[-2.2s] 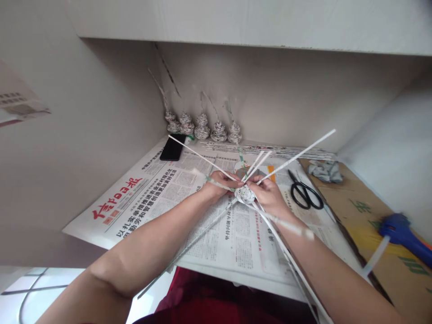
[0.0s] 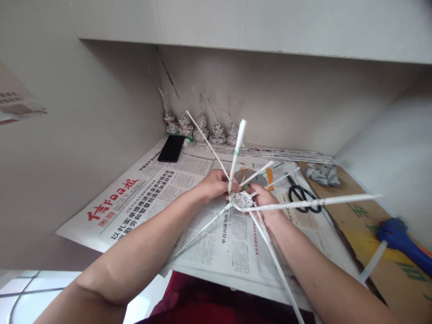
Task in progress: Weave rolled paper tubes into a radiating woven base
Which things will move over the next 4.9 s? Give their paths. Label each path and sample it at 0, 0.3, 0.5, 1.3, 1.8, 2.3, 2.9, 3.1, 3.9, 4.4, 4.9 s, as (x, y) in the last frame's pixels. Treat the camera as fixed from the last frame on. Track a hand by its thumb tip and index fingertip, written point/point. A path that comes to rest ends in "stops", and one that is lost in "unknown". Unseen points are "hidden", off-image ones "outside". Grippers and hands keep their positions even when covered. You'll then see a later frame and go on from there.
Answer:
left hand: (245, 189)/(238, 188) (245, 191)/(237, 189) (243, 187)/(236, 186) (242, 189)/(238, 187) (244, 187)/(238, 185) (242, 177)/(239, 183) stops

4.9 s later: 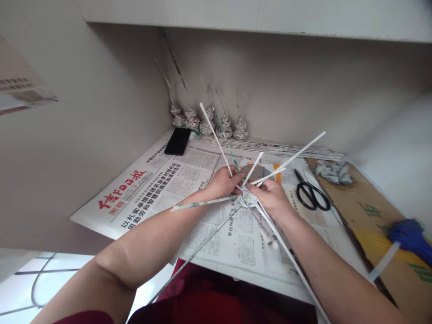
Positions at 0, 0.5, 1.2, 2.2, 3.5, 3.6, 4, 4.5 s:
left hand: (249, 174)/(240, 178) (250, 178)/(245, 180) (253, 186)/(245, 180) (249, 184)/(244, 180) (255, 182)/(241, 181) (255, 185)/(242, 182) (252, 183)/(243, 180) (247, 180)/(241, 180)

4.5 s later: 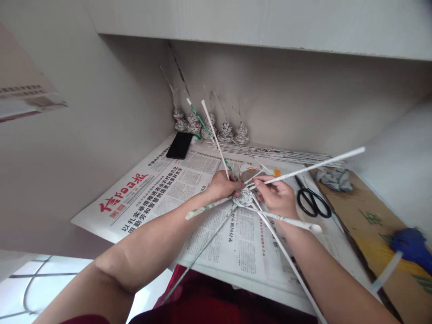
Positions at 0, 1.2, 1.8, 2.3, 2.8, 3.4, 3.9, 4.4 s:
woven paper base with radiating tubes: (244, 197) (244, 196) (244, 192) (246, 197) (258, 188) (248, 202) stops
left hand: (247, 185)/(241, 185) (249, 185)/(242, 184) (248, 181)/(241, 180) (251, 186)/(244, 184) (251, 181)/(250, 177) (253, 191)/(244, 186) stops
right hand: (253, 181)/(254, 181) (250, 185)/(248, 186) (250, 181)/(250, 187) (249, 183)/(250, 186) (263, 177)/(259, 184) (248, 187)/(250, 189) (251, 182)/(253, 187) (252, 184)/(254, 190)

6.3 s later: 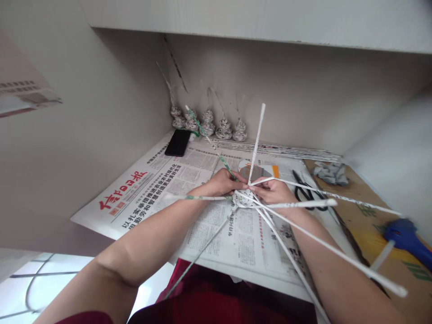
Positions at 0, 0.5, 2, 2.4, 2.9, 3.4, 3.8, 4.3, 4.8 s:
woven paper base with radiating tubes: (245, 198) (244, 198) (245, 198) (244, 201) (236, 177) (240, 173) (248, 185) (251, 194) (253, 195)
left hand: (252, 188)/(248, 185) (251, 188)/(247, 187) (253, 186)/(247, 183) (254, 191)/(246, 184) (239, 169)/(235, 167) (239, 166)/(235, 166) (249, 176)/(243, 173) (255, 187)/(251, 185) (254, 186)/(252, 185)
right hand: (247, 187)/(251, 188) (249, 187)/(252, 186) (247, 190)/(249, 186) (246, 190)/(249, 187) (278, 164)/(264, 163) (248, 200)/(235, 190) (257, 188)/(253, 181) (260, 175)/(260, 170) (279, 162)/(274, 155)

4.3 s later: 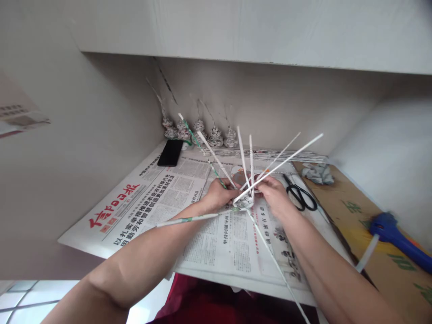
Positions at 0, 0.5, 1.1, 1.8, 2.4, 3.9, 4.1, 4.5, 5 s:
left hand: (247, 192)/(243, 191) (246, 192)/(244, 190) (241, 189)/(243, 187) (237, 188)/(241, 186) (236, 186)/(238, 185) (242, 183)/(238, 184) unknown
right hand: (251, 180)/(251, 175) (266, 167)/(262, 161) (257, 173)/(256, 173) (254, 177)/(248, 185) (246, 186)/(251, 178) (245, 184)/(247, 181) (244, 186)/(245, 185) (245, 187)/(246, 185) (245, 189)/(248, 188)

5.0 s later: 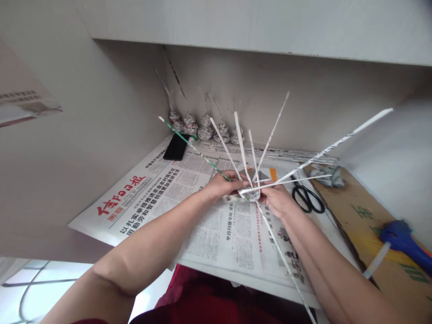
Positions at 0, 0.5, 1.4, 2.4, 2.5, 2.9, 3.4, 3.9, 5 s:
woven paper base with radiating tubes: (250, 193) (247, 196) (245, 198) (243, 200) (242, 200) (241, 194) (240, 195) (244, 197) (247, 193)
left hand: (249, 185)/(247, 181) (242, 189)/(244, 181) (248, 190)/(248, 183) (250, 188)/(246, 186) (251, 191)/(246, 190) (247, 188)/(245, 186) (243, 187)/(239, 186) (246, 188)/(239, 189) (247, 185)/(245, 185)
right hand: (251, 187)/(253, 186) (248, 189)/(252, 189) (247, 189)/(249, 185) (247, 187)/(248, 189) (246, 187)/(247, 189) (251, 179)/(249, 183) (246, 184)/(250, 195) (249, 187)/(249, 186) (253, 177)/(253, 185)

